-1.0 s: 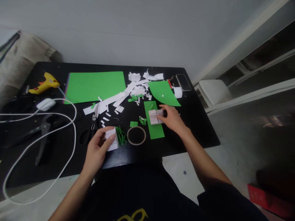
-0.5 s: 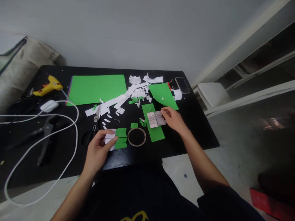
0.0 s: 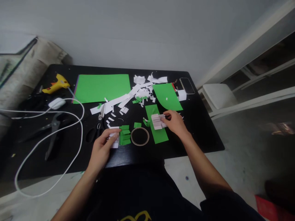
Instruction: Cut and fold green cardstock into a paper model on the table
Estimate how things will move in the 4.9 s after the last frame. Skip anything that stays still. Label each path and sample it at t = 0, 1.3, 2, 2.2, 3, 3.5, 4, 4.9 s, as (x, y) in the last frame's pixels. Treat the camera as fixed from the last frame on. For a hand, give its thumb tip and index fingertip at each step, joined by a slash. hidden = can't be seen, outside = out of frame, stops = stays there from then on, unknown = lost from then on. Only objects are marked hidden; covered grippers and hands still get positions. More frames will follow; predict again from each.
green and white folded paper piece: (120, 136) (117, 130) (117, 133) (118, 134) (118, 133) (119, 137) (112, 143) (113, 141)
white folded paper piece: (159, 122) (163, 120) (162, 121) (162, 120) (159, 121) (160, 126) (164, 131) (161, 139)
left hand: (117, 133)/(119, 130) (132, 143)/(126, 126) (114, 135)/(117, 130) (113, 138)/(119, 130) (120, 134)/(119, 131) (121, 135)/(118, 126) (120, 140)/(116, 136) (117, 137)/(116, 134)
right hand: (161, 118)/(163, 114) (145, 131)/(151, 113) (145, 131)/(151, 113) (145, 131)/(152, 113) (158, 120)/(159, 118) (158, 124)/(160, 117) (160, 125)/(165, 121) (160, 132)/(159, 127)

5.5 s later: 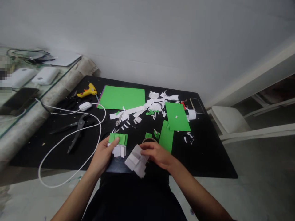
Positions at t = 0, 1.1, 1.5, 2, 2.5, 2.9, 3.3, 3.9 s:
green and white folded paper piece: (118, 144) (124, 150) (125, 147) (130, 146) (129, 147) (130, 145) (130, 146) (131, 138)
white folded paper piece: (137, 161) (136, 151) (140, 150) (142, 149) (141, 149) (143, 147) (143, 147) (141, 153)
left hand: (121, 138)/(121, 139) (127, 145)/(127, 142) (128, 141)/(129, 137) (127, 143)/(132, 134) (125, 157)/(127, 143) (134, 162)/(135, 145) (134, 163)/(135, 146) (135, 151)/(138, 139)
right hand: (141, 152)/(138, 148) (138, 155)/(132, 148) (140, 156)/(135, 148) (143, 156)/(138, 146) (145, 157)/(139, 143) (136, 160)/(140, 141) (137, 160)/(140, 141) (135, 177)/(141, 151)

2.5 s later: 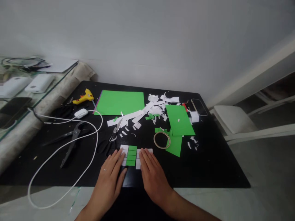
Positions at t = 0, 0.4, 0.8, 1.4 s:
green and white folded paper piece: (129, 155) (130, 154) (130, 155) (131, 145)
left hand: (125, 167)/(127, 152) (135, 172)/(135, 153) (135, 173)/(135, 154) (136, 160)/(138, 146)
right hand: (147, 166)/(139, 150) (138, 169)/(140, 149) (138, 170)/(141, 149) (137, 191)/(142, 161)

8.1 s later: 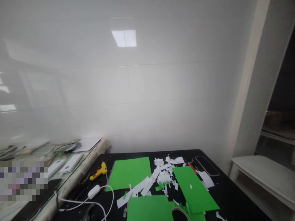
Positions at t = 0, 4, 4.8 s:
large green cardstock sheet: (149, 209) (149, 209) outside

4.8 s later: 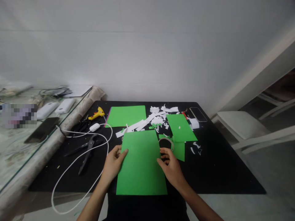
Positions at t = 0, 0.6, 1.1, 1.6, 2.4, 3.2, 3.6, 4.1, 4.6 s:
large green cardstock sheet: (142, 163) (148, 160) (149, 188) (157, 173) (156, 170) (158, 173) (155, 172) (151, 181) (152, 183)
left hand: (130, 149)/(128, 150) (133, 156)/(130, 150) (127, 160)/(130, 166) (137, 155)/(140, 151) (139, 154)/(139, 158) (141, 153)/(142, 156) (144, 154)/(145, 156) (146, 155)/(145, 156) (146, 155)/(145, 152)
right hand: (158, 158)/(159, 151) (163, 154)/(163, 154) (175, 169)/(171, 174) (155, 160)/(154, 152) (159, 161)/(162, 151) (163, 156)/(169, 151) (164, 149)/(165, 141) (150, 153)/(150, 154) (150, 155)/(149, 156)

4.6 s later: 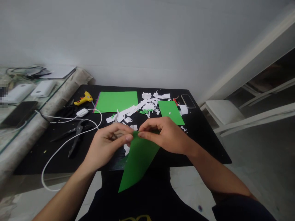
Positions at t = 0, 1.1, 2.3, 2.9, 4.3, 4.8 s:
large green cardstock sheet: (138, 158) (136, 157) (136, 153) (130, 144) (122, 142) (124, 145)
left hand: (134, 135)/(133, 133) (117, 130)/(117, 132) (117, 133)/(119, 128) (110, 117)/(107, 118) (109, 127)/(106, 133) (107, 128)/(106, 134)
right hand: (137, 135)/(137, 136) (153, 132)/(155, 130) (143, 129)/(143, 130) (146, 130)/(145, 133) (144, 127)/(145, 130) (143, 130)/(145, 133)

